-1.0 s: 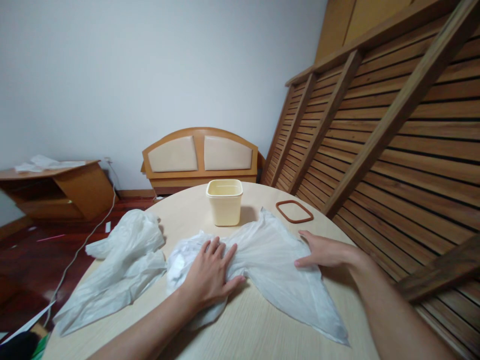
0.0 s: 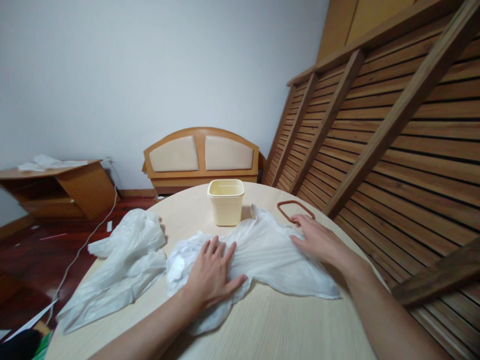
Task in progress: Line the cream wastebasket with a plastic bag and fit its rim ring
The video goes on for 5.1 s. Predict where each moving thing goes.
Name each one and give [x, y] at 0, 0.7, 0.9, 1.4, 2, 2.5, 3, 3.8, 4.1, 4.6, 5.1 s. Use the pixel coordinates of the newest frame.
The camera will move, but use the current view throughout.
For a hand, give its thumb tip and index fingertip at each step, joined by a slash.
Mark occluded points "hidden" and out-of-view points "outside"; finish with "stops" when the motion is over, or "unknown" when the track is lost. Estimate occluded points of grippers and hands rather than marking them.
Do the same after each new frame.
white plastic bag filled with trash: [244, 258] [239, 272] [239, 270] [225, 266] [224, 264] [228, 264] [222, 264] [206, 268] [205, 268] [203, 270] [205, 273]
left hand: [246, 277]/[236, 245] [254, 302]/[249, 257] [249, 289]/[245, 248] [227, 269]/[234, 263] [227, 259]/[231, 260] [229, 258]/[234, 259] [233, 271]/[240, 257] [243, 271]/[239, 281] [237, 248]/[234, 268] [224, 239]/[218, 260] [221, 239]/[231, 226]
right hand: [292, 238]/[288, 220] [257, 286]/[244, 252] [268, 273]/[252, 255] [292, 243]/[279, 247] [298, 246]/[290, 239] [254, 273]/[239, 237] [257, 269]/[261, 262] [269, 259]/[267, 264] [266, 252]/[268, 259] [266, 249]/[254, 249] [251, 252]/[244, 240]

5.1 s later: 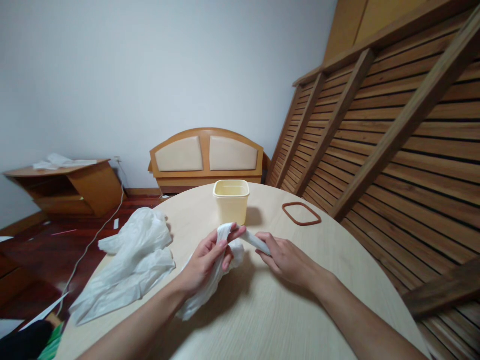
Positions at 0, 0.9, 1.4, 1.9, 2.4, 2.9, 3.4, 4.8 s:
white plastic bag filled with trash: [213, 272] [202, 272] [203, 273] [207, 274] [207, 275] [208, 275] [208, 272] [203, 272]
left hand: [229, 239]/[239, 227] [238, 277]/[243, 269] [240, 271]/[244, 264] [241, 268]/[244, 276] [243, 261]/[240, 274] [249, 276]/[249, 252] [240, 259]/[240, 249] [232, 253]/[231, 253]
right hand: [258, 253]/[251, 240] [252, 269]/[243, 271] [255, 265]/[246, 264] [248, 261]/[243, 246] [246, 251]/[243, 244] [244, 252]/[247, 251] [249, 268]/[244, 239] [248, 261]/[251, 258]

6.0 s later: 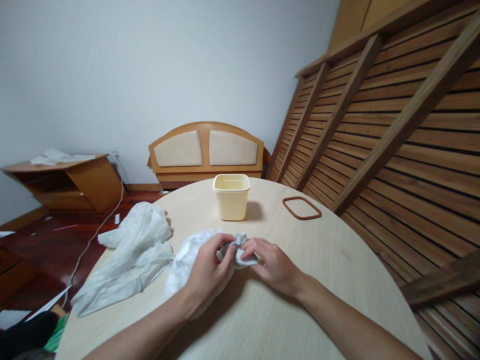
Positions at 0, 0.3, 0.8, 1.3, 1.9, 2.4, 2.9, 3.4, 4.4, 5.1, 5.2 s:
white plastic bag filled with trash: [203, 266] [204, 266] [204, 264] [204, 264] [205, 267] [204, 267] [203, 267] [204, 265] [236, 260] [253, 274] [258, 272]
left hand: [234, 246]/[237, 245] [236, 250]/[240, 249] [236, 254]/[242, 247] [238, 249]/[242, 244] [237, 246]/[239, 243] [236, 242]/[237, 243] [240, 248]/[237, 240] [239, 255]/[241, 235] [234, 262]/[227, 229] [236, 257]/[234, 232] [236, 257]/[235, 234]
right hand: [247, 260]/[242, 262] [246, 258]/[243, 262] [250, 252]/[246, 244] [246, 247]/[242, 243] [243, 248]/[250, 245] [242, 248]/[244, 245] [242, 249]/[239, 246] [249, 237]/[250, 235] [259, 242]/[255, 226] [240, 289]/[234, 243] [245, 277]/[240, 245]

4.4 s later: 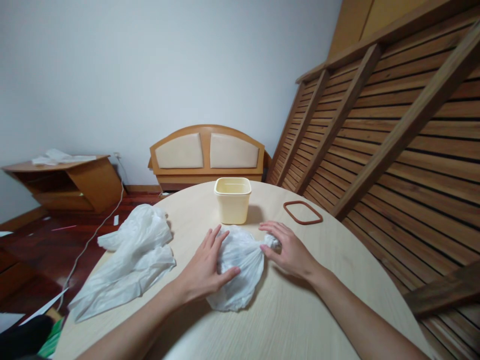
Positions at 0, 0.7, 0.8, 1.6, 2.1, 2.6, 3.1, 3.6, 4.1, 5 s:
white plastic bag filled with trash: [239, 266] [256, 281] [260, 279] [318, 269] [342, 257] [339, 254] stops
empty white plastic bag: [131, 260] [131, 260] [131, 260] [131, 260] [131, 260] [131, 260] [127, 259] [179, 265] [201, 277] [228, 274]
left hand: [236, 267]/[229, 233] [237, 262]/[236, 236] [237, 262]/[237, 239] [242, 274]/[243, 254] unknown
right hand: [261, 247]/[257, 231] [242, 296]/[236, 248] [247, 283]/[241, 250] [285, 243]/[287, 240] [310, 227]/[316, 226] [291, 226]/[292, 220] [262, 245]/[260, 234] [262, 247]/[259, 235] [244, 291]/[234, 264] [267, 243]/[264, 247]

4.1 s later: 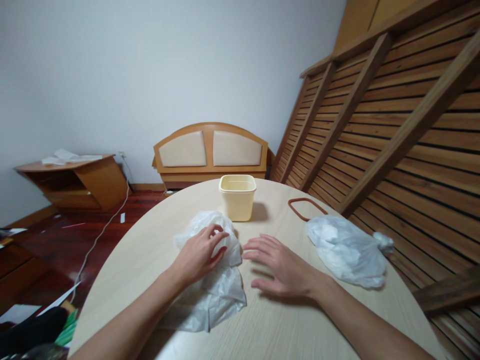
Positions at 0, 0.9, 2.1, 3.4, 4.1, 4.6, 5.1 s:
empty white plastic bag: [210, 272] [237, 269] [243, 268] [233, 272] [238, 251] [235, 255] [243, 238]
left hand: [224, 248]/[231, 238] [234, 268]/[236, 266] [233, 254]/[233, 258] [208, 219]/[204, 221] [205, 217]/[202, 220] [204, 215]/[200, 221] [197, 213]/[194, 216]
right hand: [252, 286]/[242, 260] [274, 239]/[271, 244] [262, 243]/[263, 237] [262, 257]/[268, 240] [278, 228]/[278, 230] [267, 243]/[270, 223] [288, 225]/[282, 227]

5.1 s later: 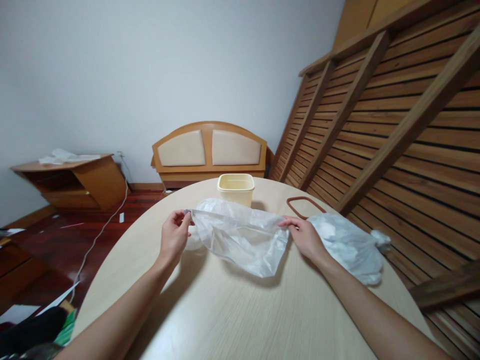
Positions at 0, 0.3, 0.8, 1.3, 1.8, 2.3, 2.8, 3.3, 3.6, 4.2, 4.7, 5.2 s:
empty white plastic bag: [239, 236] [236, 236] [237, 225] [260, 257] [255, 264] [255, 256] [271, 231] [273, 228] [268, 230] [263, 232] [264, 232] [259, 233]
left hand: [193, 212]/[191, 215] [193, 211]/[190, 214] [190, 212]/[187, 213] [226, 278]/[232, 282] [242, 308]/[247, 290] [232, 267]/[233, 249] [210, 251]/[219, 226] [199, 232]/[201, 221] [206, 237]/[209, 229] [214, 250]/[222, 236] [227, 257]/[227, 246] [236, 268]/[239, 264]
right hand: [285, 223]/[279, 225] [274, 230]/[272, 214] [294, 223]/[287, 212] [315, 226]/[295, 218] [261, 322]/[256, 282] [268, 244]/[265, 232] [304, 208]/[309, 193] [319, 206]/[321, 192] [310, 212]/[301, 201] [294, 217]/[288, 208] [309, 214]/[302, 212] [257, 257]/[251, 244]

